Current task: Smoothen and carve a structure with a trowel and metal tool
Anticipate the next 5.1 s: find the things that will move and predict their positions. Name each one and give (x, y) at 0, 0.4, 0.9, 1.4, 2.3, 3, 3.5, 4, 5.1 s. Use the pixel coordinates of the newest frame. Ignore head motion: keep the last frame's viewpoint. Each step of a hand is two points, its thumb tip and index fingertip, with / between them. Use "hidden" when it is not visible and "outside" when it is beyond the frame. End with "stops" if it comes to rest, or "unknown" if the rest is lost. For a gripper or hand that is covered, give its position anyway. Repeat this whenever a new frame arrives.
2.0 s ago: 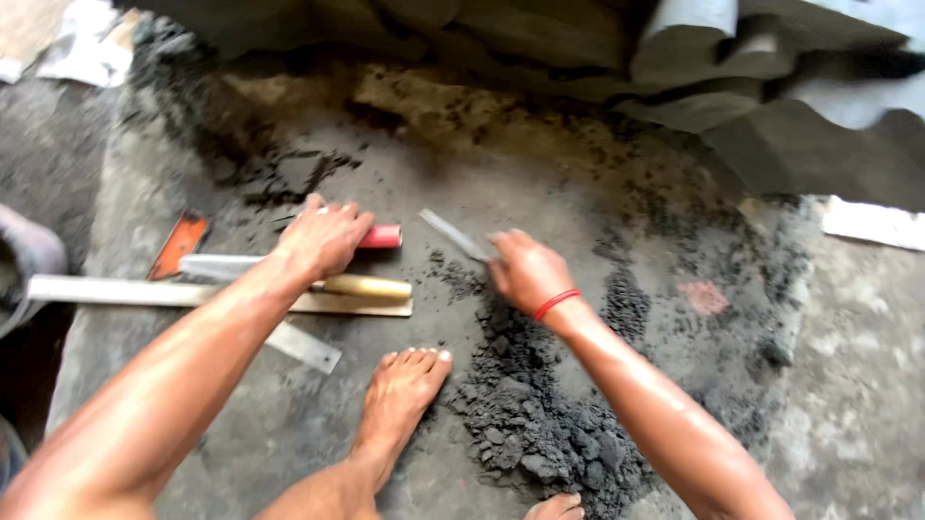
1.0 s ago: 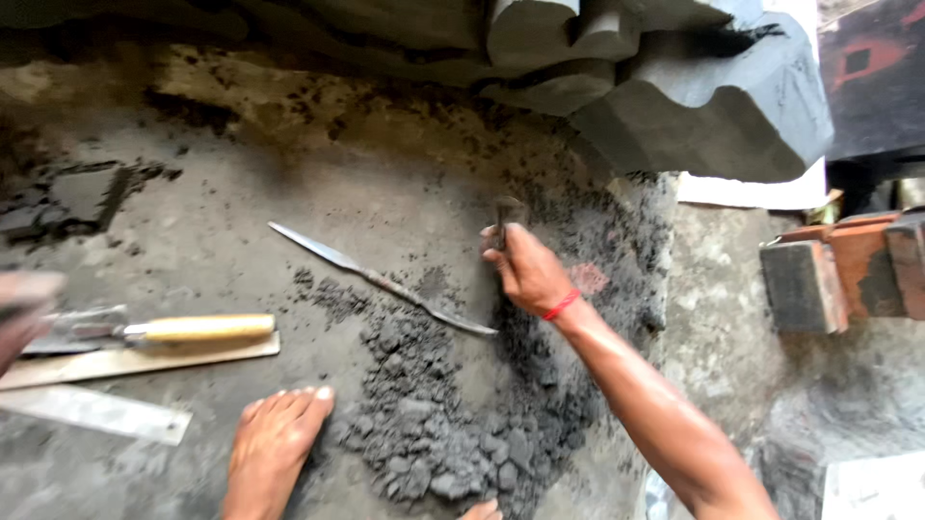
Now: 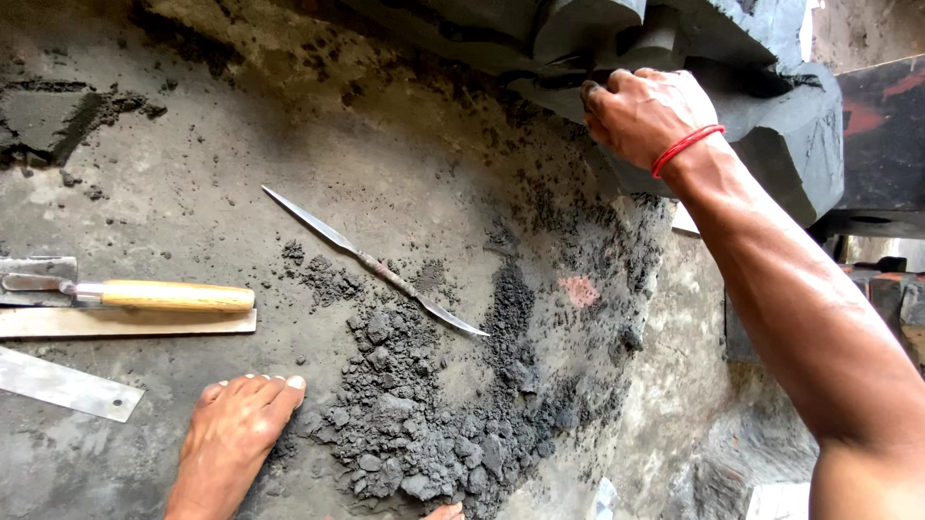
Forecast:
small red-handled trowel: (596, 87) (591, 82) (587, 79) (581, 82) (617, 71) (611, 68) (608, 69) (601, 73) (606, 127)
right hand: (586, 113)/(610, 111) (588, 114)/(607, 114) (591, 111)/(606, 119) (593, 112)/(602, 130) (619, 104)/(652, 128) (608, 109)/(640, 123) (605, 111)/(636, 128) (605, 110)/(635, 130) (600, 147)/(628, 164)

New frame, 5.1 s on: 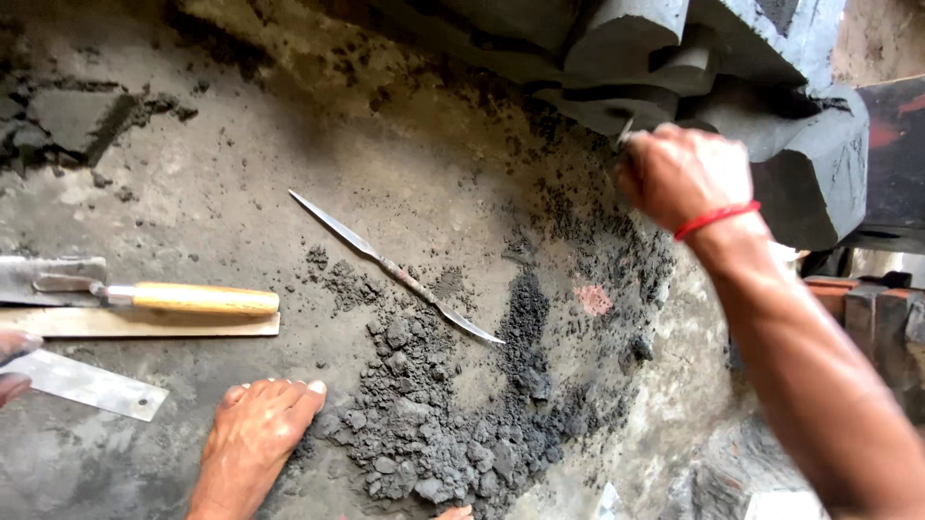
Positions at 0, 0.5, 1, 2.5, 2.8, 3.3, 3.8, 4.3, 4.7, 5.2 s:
small red-handled trowel: (626, 134) (492, 268) (464, 314) stops
double-ended metal carving blade: (399, 273) (399, 273) (398, 270) (560, 199) (558, 196) (554, 202) (545, 198) stops
left hand: (302, 414)/(313, 398) (110, 315)/(130, 284) (318, 306)/(279, 294) (597, 165)/(591, 158) (592, 161)/(589, 159) (592, 164)/(579, 163) (577, 164)/(569, 163) (569, 163)/(562, 160) stops
right hand: (620, 156)/(647, 173) (496, 290)/(499, 285) (414, 315)/(413, 301) (582, 195)/(591, 180) (574, 189)/(585, 175) (571, 199)/(575, 184) (563, 193)/(566, 179) (561, 195)/(564, 182) (557, 193)/(563, 180) (551, 192)/(555, 181)

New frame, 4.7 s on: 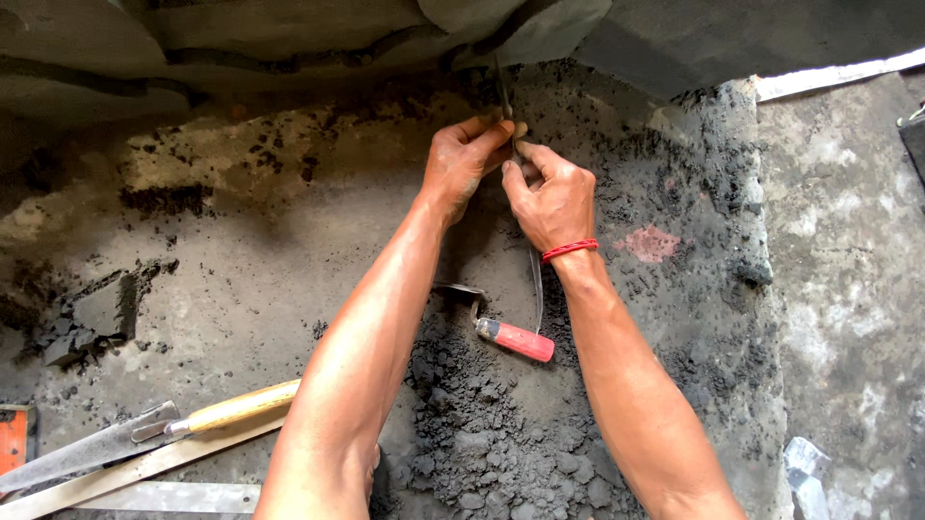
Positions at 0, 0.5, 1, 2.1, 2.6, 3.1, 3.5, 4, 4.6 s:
double-ended metal carving blade: (520, 170) (518, 169) (518, 172) (518, 174) (514, 172) (512, 228) (493, 190) (491, 190) (495, 179)
left hand: (519, 123)/(518, 123) (513, 119)/(515, 120) (512, 119)/(512, 116) (514, 131)/(503, 136) (499, 124)/(500, 134) (473, 106)/(475, 121) (481, 121)/(481, 132) stops
right hand: (513, 166)/(516, 148) (509, 168)/(510, 152) (516, 172)/(514, 157) (513, 174)/(514, 159) (510, 171)/(508, 158) (515, 221)/(505, 205) (492, 177)/(485, 165) stops

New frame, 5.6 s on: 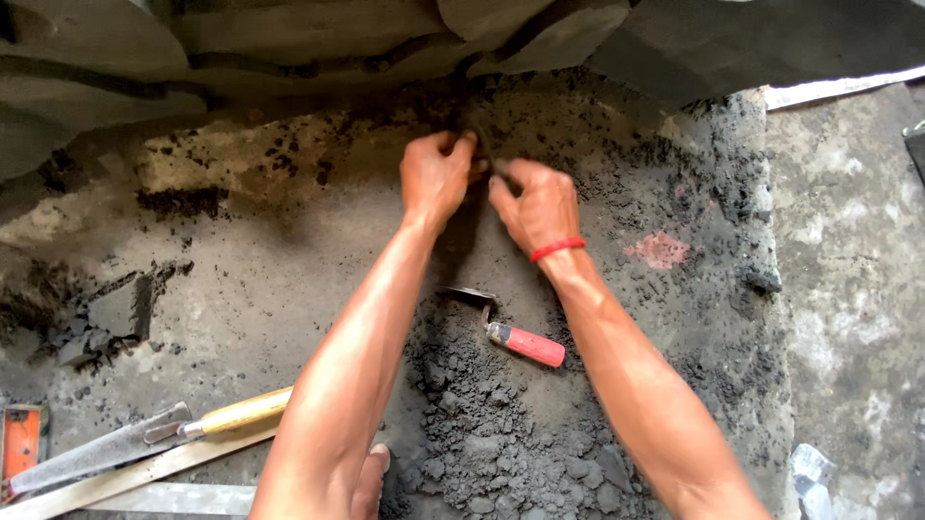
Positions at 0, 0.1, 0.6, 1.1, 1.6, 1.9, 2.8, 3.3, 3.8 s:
double-ended metal carving blade: (500, 176) (508, 195) (514, 198) (509, 179) (538, 242) (525, 303) (454, 124) (452, 116) (455, 140)
left hand: (473, 137)/(473, 147) (465, 139)/(468, 148) (497, 133)/(499, 137) (488, 140)/(486, 138) (490, 172)/(483, 171) (440, 146)/(453, 158) (450, 88)/(461, 72) (446, 78)/(457, 65) (375, 61)/(429, 83)
right hand: (492, 183)/(496, 172) (498, 192)/(501, 183) (510, 187)/(507, 173) (499, 179)/(503, 167) (530, 239)/(528, 226) (523, 294)/(513, 277) (442, 130)/(448, 104) (439, 109)/(443, 88) (441, 137)/(444, 113)

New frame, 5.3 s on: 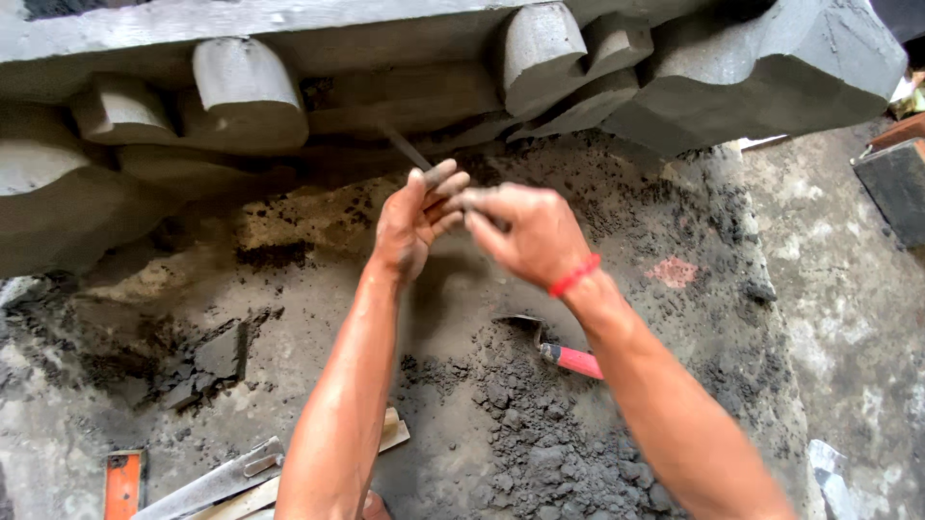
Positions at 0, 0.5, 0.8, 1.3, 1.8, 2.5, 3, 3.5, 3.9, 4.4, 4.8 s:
double-ended metal carving blade: (477, 211) (386, 250) (331, 209) (330, 199) (330, 200) (332, 214) (413, 227) outside outside outside outside
left hand: (414, 172)/(450, 168) (360, 178)/(384, 179) (329, 173)/(343, 161) (329, 168)/(338, 149) (332, 171)/(339, 156) (328, 168)/(335, 157) (369, 224)/(353, 248) (376, 231)/(354, 248) stops
right hand: (470, 217)/(462, 202) (403, 242)/(384, 225) (340, 208)/(330, 189) (336, 199)/(326, 179) (341, 202)/(329, 189) (341, 193)/(325, 196) (430, 217)/(408, 204) (430, 6)/(439, 9) outside/(437, 7) outside/(418, 9) (356, 24)/(397, 28)

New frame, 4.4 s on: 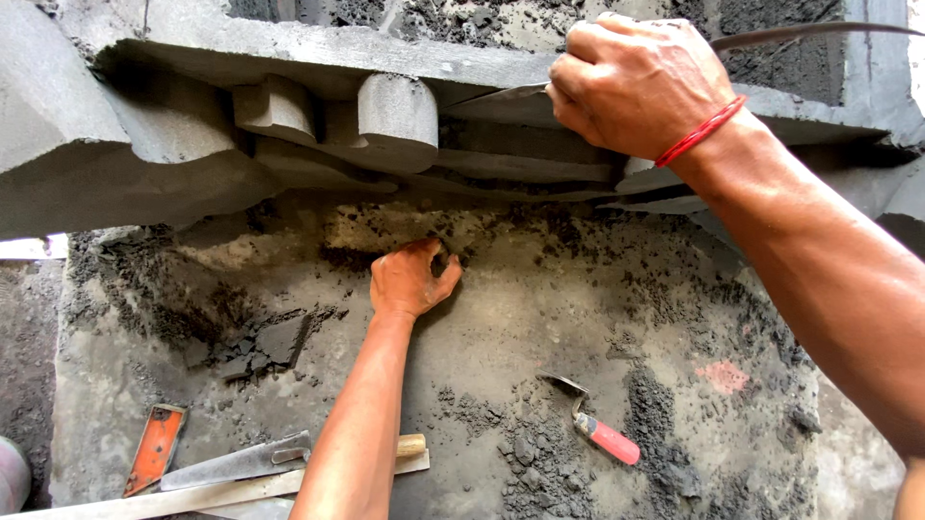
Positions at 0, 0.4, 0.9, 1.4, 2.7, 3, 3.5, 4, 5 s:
double-ended metal carving blade: (643, 65) (614, 72) (654, 62) (708, 75) (699, 98) (762, 340) (677, 421) (680, 438) (680, 438)
long wooden-handled trowel: (302, 454) (302, 454) (302, 454) (302, 454) (302, 454) (302, 454) (302, 454) (331, 448) (579, 454)
left hand: (453, 259)/(430, 268) (454, 260)/(431, 270) (454, 261)/(431, 273) (454, 262)/(431, 271) (460, 264)/(438, 268) (460, 269)/(438, 266) (378, 328)/(388, 314) (358, 463)/(365, 441) (396, 275)/(363, 285)
right hand: (548, 73)/(589, 92) (523, 89)/(559, 100) (567, 87)/(598, 98) (662, 84)/(681, 100) (703, 75)/(767, 111) (723, 332)/(750, 349) (669, 424)/(679, 422) (528, 476)/(522, 443) (553, 472)/(553, 454)

